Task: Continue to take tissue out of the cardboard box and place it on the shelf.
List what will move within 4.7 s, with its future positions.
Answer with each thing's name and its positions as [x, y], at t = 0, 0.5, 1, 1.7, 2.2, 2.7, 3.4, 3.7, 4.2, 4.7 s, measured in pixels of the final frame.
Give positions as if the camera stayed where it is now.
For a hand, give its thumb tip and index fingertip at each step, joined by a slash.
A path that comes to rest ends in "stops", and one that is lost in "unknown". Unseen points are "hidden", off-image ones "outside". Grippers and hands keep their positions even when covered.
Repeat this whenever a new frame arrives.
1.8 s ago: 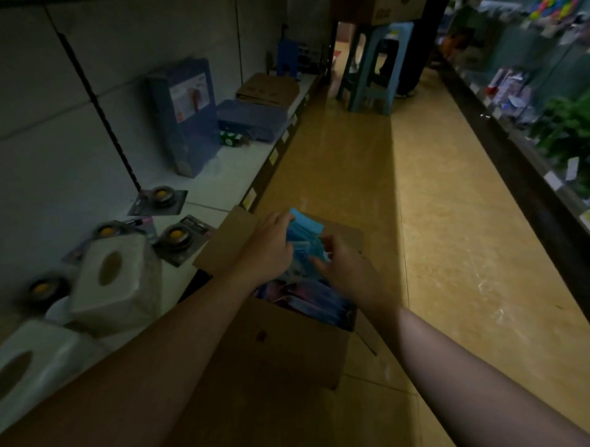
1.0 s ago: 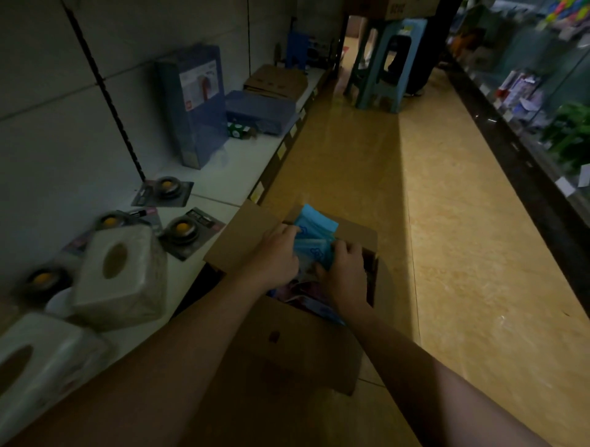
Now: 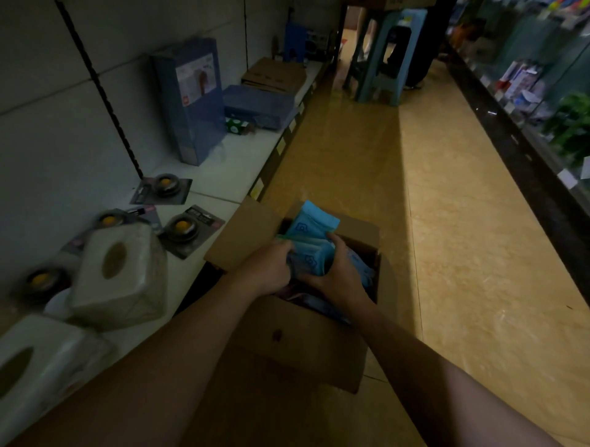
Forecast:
blue-green wet tissue packs: [309, 257] [316, 245] [313, 245] hidden hidden hidden hidden hidden hidden hidden
left hand: [289, 260]/[297, 248] [283, 232]/[280, 211] [290, 211]/[288, 220] outside unknown
right hand: [294, 274]/[320, 237] [322, 257]/[338, 234] [329, 216]/[331, 225] outside unknown

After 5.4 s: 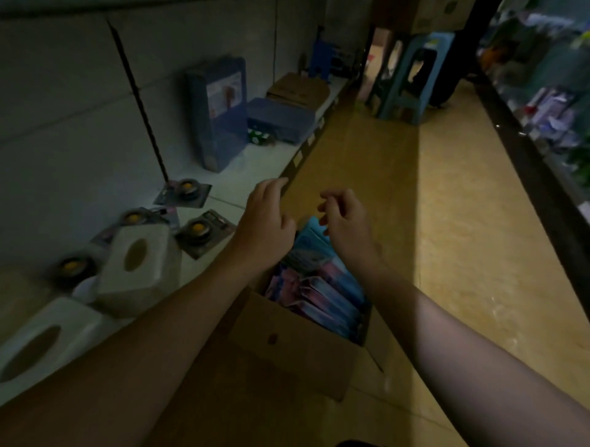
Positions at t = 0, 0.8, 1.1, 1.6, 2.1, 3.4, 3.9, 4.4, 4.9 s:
blue-green wet tissue packs: [312, 244] [305, 244] [313, 248] [320, 268] [289, 215] outside outside outside outside
left hand: [286, 209]/[285, 175] [290, 255]/[306, 238] [290, 239]/[277, 224] [297, 248]/[297, 242] [258, 184]/[257, 188] unknown
right hand: [331, 196]/[321, 193] [306, 253]/[317, 227] [322, 246]/[339, 228] [330, 261]/[337, 252] [305, 191]/[312, 191] outside outside outside outside

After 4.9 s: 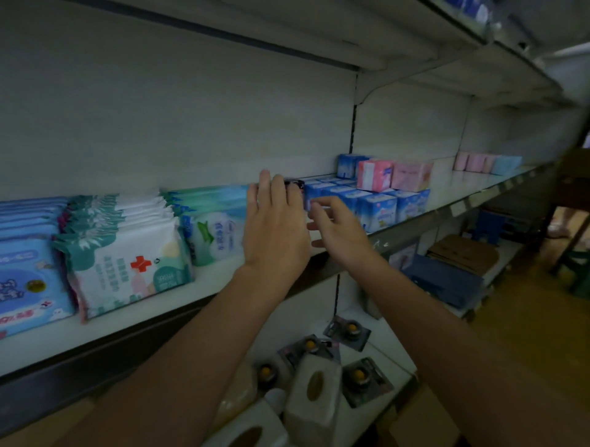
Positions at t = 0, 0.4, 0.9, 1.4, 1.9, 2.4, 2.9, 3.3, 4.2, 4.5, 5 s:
left hand: [299, 215]/[291, 177] [393, 281]/[389, 253] [477, 407]/[485, 374] outside outside outside outside outside outside outside outside
right hand: [311, 203]/[308, 203] [417, 250]/[401, 251] [518, 377]/[502, 373] outside outside outside outside outside outside outside outside

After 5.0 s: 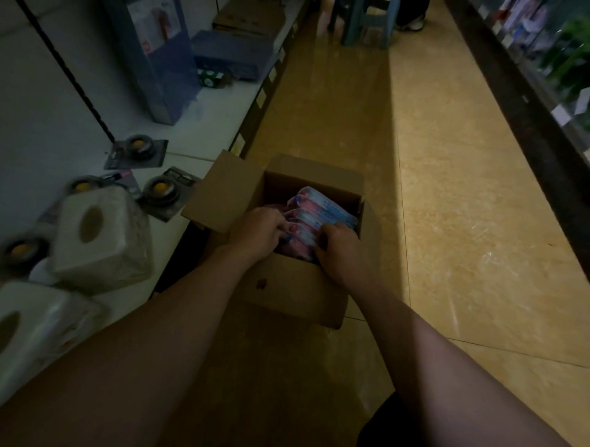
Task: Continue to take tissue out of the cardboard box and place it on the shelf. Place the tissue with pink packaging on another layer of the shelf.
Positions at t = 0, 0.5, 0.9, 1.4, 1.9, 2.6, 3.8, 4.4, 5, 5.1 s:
pink-blue wet tissue packs: [301, 232] [293, 225] [292, 212] [295, 207] [350, 31] hidden hidden hidden hidden hidden
left hand: [286, 228]/[290, 231] [276, 187]/[280, 191] [249, 178]/[254, 182] [277, 173]/[275, 179] outside unknown
right hand: [316, 242]/[319, 233] [300, 238]/[316, 210] [316, 206]/[336, 191] [327, 183]/[322, 191] [411, 14]/[394, 36] unknown

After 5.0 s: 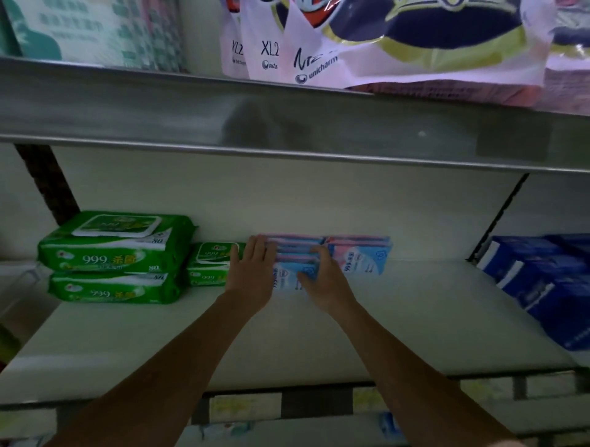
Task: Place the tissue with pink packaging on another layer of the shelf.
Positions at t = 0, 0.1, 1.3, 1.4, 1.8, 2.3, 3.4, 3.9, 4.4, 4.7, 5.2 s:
pink-blue wet tissue packs: [293, 271] [295, 270] [281, 271] stops
left hand: [272, 269]/[268, 234] [277, 266]/[271, 233] outside outside outside outside outside outside outside outside outside
right hand: [297, 271]/[307, 248] [304, 263]/[313, 246] outside outside outside outside outside outside outside outside outside

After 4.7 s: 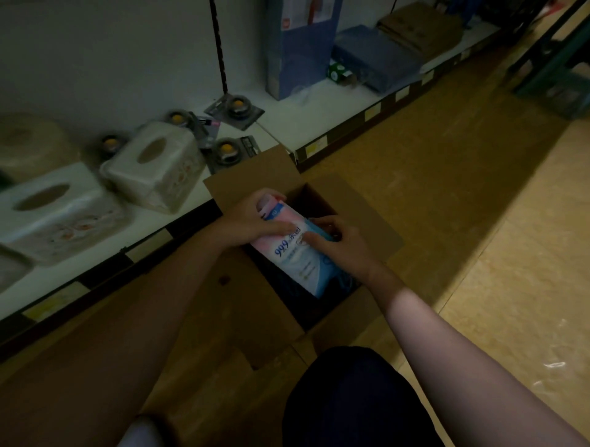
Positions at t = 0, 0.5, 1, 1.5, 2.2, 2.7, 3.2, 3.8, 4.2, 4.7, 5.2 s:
pink-blue wet tissue packs: [295, 247] [294, 225] [295, 205] hidden hidden hidden hidden hidden hidden hidden hidden
left hand: [295, 224]/[287, 198] [277, 198]/[277, 192] [273, 173]/[267, 171] unknown
right hand: [304, 232]/[311, 218] [310, 214]/[320, 217] [320, 181]/[326, 184] unknown

